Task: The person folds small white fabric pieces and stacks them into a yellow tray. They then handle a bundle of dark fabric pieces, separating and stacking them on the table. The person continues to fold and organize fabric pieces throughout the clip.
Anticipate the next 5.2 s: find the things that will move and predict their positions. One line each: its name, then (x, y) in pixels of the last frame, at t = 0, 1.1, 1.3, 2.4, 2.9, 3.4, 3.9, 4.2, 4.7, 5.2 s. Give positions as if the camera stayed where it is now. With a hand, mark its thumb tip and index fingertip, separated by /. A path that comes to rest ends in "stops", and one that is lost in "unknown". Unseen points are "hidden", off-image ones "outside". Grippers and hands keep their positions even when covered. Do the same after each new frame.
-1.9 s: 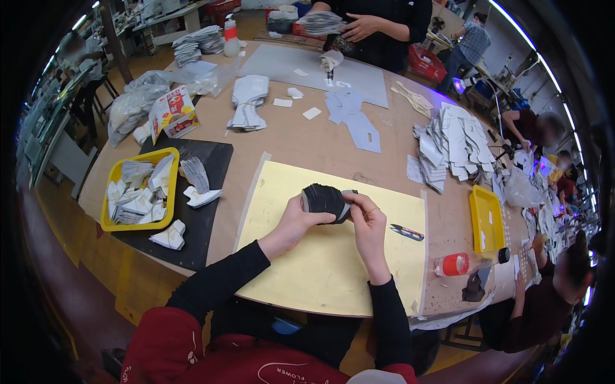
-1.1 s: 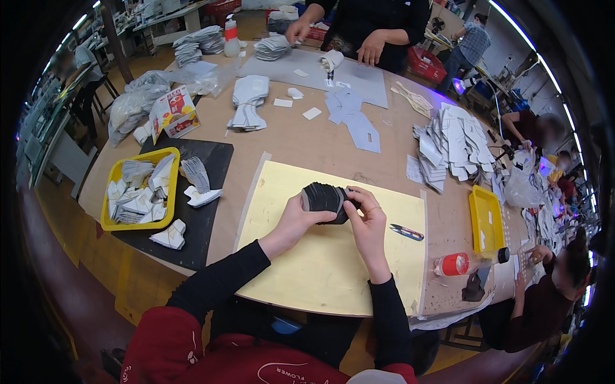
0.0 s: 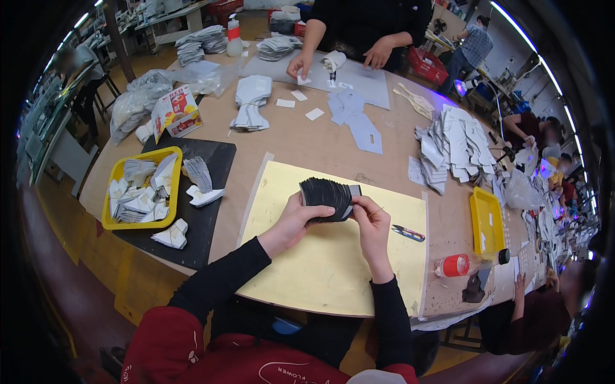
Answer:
stack of dark gray fabric pieces: (312, 195) (314, 198) (314, 198) (316, 200) (316, 200) (318, 202) stops
stack of dark gray fabric pieces: (337, 200) (338, 203) (338, 203) (341, 205) (342, 206) (343, 206) (344, 207) (344, 207) (346, 208) (350, 206)
left hand: (330, 210)/(330, 193) (331, 216)/(329, 197) (333, 217)/(331, 199) (335, 219)/(334, 201) (336, 218)/(334, 202) (334, 220)/(333, 204) stops
right hand: (352, 207)/(350, 198) (349, 206)/(350, 196) (349, 206)/(349, 198) (347, 207)/(346, 200) (347, 205)/(346, 198) (344, 209)/(344, 202) (341, 209)/(342, 203) (341, 209)/(343, 203) (341, 211)/(342, 203) (347, 207)/(363, 186)

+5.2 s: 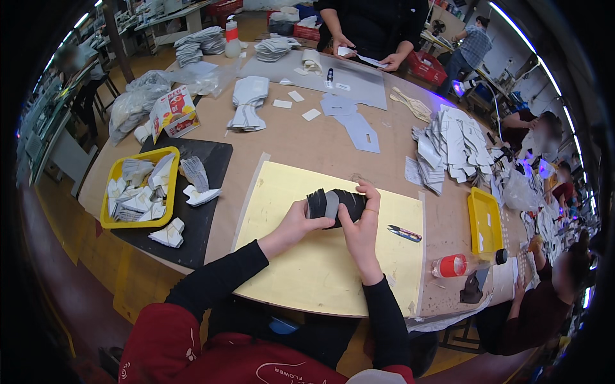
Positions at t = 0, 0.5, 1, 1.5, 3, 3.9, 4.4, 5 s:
stack of dark gray fabric pieces: (316, 204) (308, 195) (299, 190) (305, 197) (284, 202) stops
stack of dark gray fabric pieces: (346, 205) (348, 208) (336, 214) (349, 205) (331, 202) stops
left hand: (332, 221)/(330, 208) (325, 212)/(328, 190) (318, 197)/(317, 188) (306, 208)/(300, 189) (333, 225)/(329, 193) (333, 230)/(335, 202) stops
right hand: (343, 207)/(359, 186) (341, 213)/(357, 190) (338, 225)/(339, 204) (351, 213)/(359, 193) (324, 214)/(338, 195) (347, 214)/(355, 196) (348, 209)/(349, 198) (343, 212)/(344, 201)

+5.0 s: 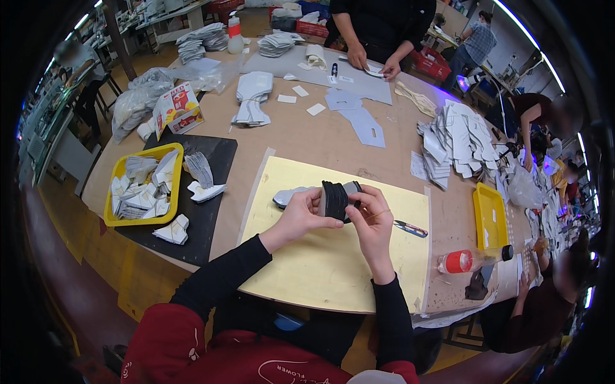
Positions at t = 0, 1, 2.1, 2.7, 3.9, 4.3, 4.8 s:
stack of dark gray fabric pieces: (288, 197) (288, 197) (288, 197) (288, 197) (288, 197) (288, 197) (301, 196)
stack of dark gray fabric pieces: (338, 201) (340, 201) (343, 203) (343, 205) (343, 208) (340, 202) (358, 198)
left hand: (340, 226)/(339, 202) (341, 225)/(339, 202) (343, 225)/(342, 205) (342, 228)/(341, 207) (345, 231)/(343, 211) (344, 222)/(333, 197) (303, 210)/(299, 178)
right hand: (349, 207)/(350, 196) (349, 206)/(350, 196) (351, 206)/(353, 195) (348, 210)/(352, 201) (343, 212)/(350, 202) (327, 214)/(348, 193) (363, 211)/(368, 189)

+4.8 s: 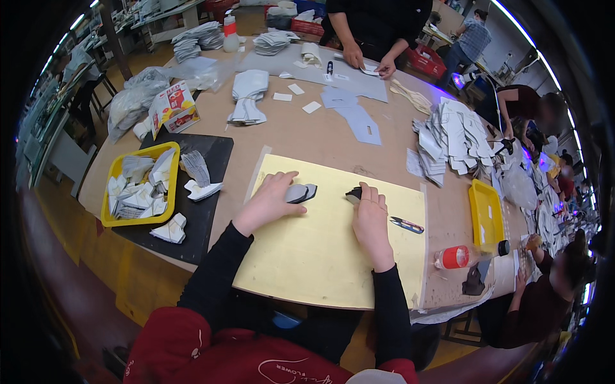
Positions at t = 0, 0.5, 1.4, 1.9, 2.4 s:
stack of dark gray fabric pieces: (298, 193) (307, 195) (310, 200) (322, 208) (323, 220)
stack of dark gray fabric pieces: (355, 195) (363, 201) stops
left hand: (299, 208)/(295, 176) (308, 208)/(304, 189) (320, 214)/(319, 194) (326, 216)/(333, 201) (326, 223)/(334, 207)
right hand: (359, 208)/(365, 186) (371, 199)/(373, 188) (320, 213)/(330, 187) (317, 213)/(325, 183) (313, 219)/(318, 194)

